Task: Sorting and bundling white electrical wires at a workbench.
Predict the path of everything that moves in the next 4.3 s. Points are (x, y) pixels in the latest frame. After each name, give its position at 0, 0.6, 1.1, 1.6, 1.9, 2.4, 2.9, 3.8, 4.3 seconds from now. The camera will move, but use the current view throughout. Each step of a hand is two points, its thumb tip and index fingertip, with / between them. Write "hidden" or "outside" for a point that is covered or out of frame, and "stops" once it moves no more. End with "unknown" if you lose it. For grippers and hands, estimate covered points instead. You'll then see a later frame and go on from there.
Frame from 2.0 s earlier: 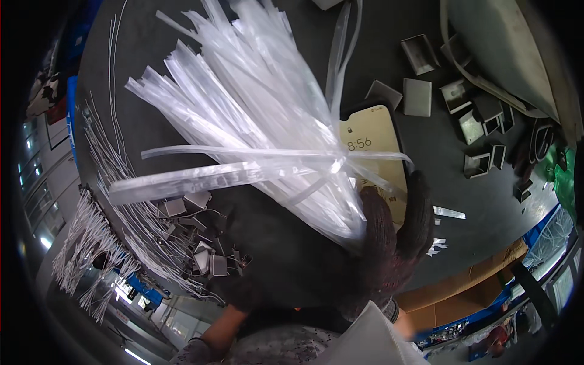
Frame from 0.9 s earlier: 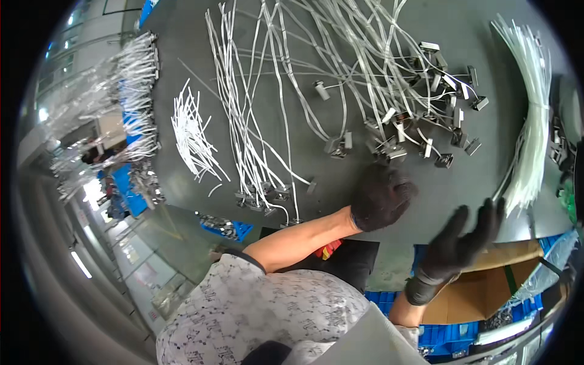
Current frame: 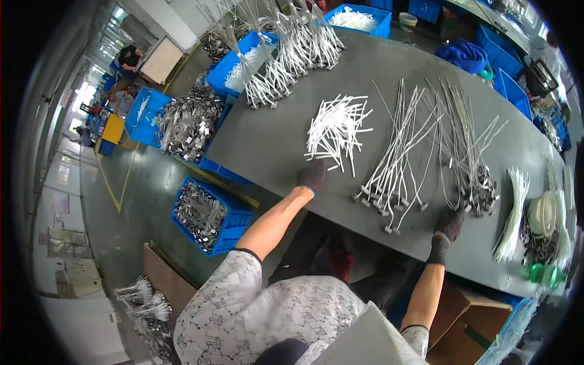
white wire with metal clip: hidden (445, 175) (445, 172) (437, 196) (422, 259) (391, 250) (399, 255) (398, 159) hidden
short white sleeve tube: hidden (321, 164) (327, 174) (324, 171) (316, 167) (384, 163) (412, 195) (394, 191) hidden
left hand: (325, 168)/(321, 166) (320, 172)/(315, 173) (327, 186)/(325, 187) (327, 182)/(325, 184) (320, 175)/(323, 179) (396, 181)/(397, 182) (410, 214)/(408, 216) (398, 204)/(394, 211) (352, 161)/(350, 161)
right hand: (451, 208)/(458, 205) (456, 226)/(459, 224) (448, 217)/(453, 214) (420, 254)/(422, 251) (375, 324)/(373, 324) (391, 302)/(394, 298) (388, 316)/(387, 314) (423, 231)/(430, 227) (444, 227)/(447, 228)

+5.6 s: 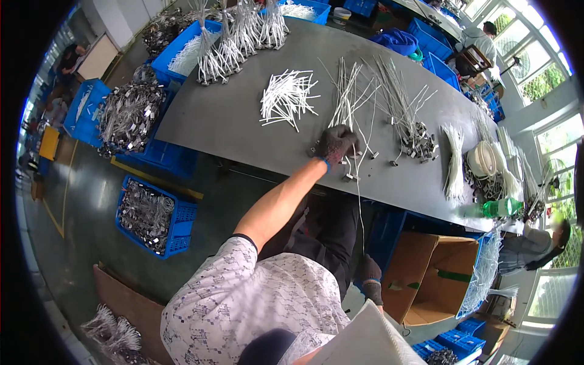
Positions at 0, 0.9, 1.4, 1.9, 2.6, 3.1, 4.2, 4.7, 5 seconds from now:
white wire with metal clip: (360, 201) (353, 121) hidden hidden hidden hidden hidden hidden hidden
white wire with metal clip: hidden (398, 124) (396, 125) (388, 219) (371, 199) (379, 134) hidden hidden hidden
white wire with metal clip: hidden hidden hidden hidden hidden hidden (404, 129) (406, 165) (382, 230)
short white sleeve tube: (349, 120) (353, 148) hidden hidden hidden hidden hidden hidden hidden
short white sleeve tube: hidden hidden (287, 115) (307, 127) (358, 121) (379, 174) hidden hidden hidden
short white sleeve tube: hidden hidden hidden hidden hidden hidden (267, 125) (281, 130) (316, 130)
left hand: (351, 128)/(351, 134) (359, 161)/(351, 168) (297, 126)/(287, 129) (303, 137)/(305, 137) (366, 137)/(365, 141) (383, 195)/(375, 196) (261, 132)/(256, 133) (278, 143)/(278, 144) (323, 147)/(324, 146)
right hand: (364, 262)/(364, 261) (372, 173)/(372, 170) (394, 162)/(397, 168) (362, 282)/(361, 280) (363, 264)/(362, 261) (377, 195)/(381, 191) (407, 163)/(403, 168) (398, 213)/(398, 214) (356, 288)/(358, 288)

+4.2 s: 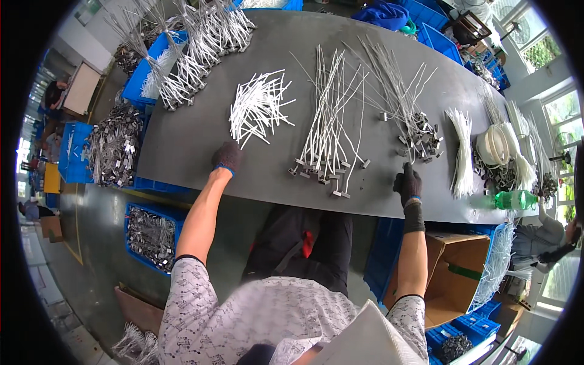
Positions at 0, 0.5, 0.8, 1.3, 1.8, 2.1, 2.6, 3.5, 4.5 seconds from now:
white wire with metal clip: (401, 123) (406, 165) (385, 232) (357, 222) (365, 152) (363, 132) (334, 121) hidden hidden
white wire with metal clip: hidden hidden hidden hidden hidden hidden (401, 129) (399, 206) (359, 232)
short white sleeve tube: (244, 141) (256, 149) (291, 148) (319, 128) (366, 184) (363, 197) (335, 150) hidden hidden
short white sleeve tube: hidden hidden hidden hidden hidden hidden hidden (259, 135) (348, 157)
left hand: (238, 151)/(234, 153) (255, 164)/(255, 164) (301, 167)/(303, 165) (340, 149)/(341, 150) (372, 198)/(370, 200) (369, 221)/(369, 218) (340, 159)/(343, 166) (268, 140)/(269, 143) (354, 183)/(353, 186)
right hand: (407, 164)/(403, 169) (400, 220)/(399, 221) (361, 294)/(363, 293) (366, 277)/(367, 276) (364, 255)/(364, 249) (387, 210)/(366, 200) (398, 175)/(403, 172) (377, 274)/(378, 270) (361, 281)/(359, 277)

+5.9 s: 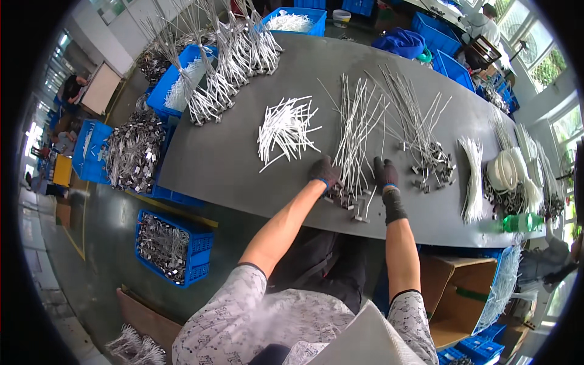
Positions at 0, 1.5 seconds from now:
left hand: (340, 166)/(331, 163) (365, 126)/(364, 119)
right hand: (376, 157)/(387, 161) (346, 181)/(349, 171)

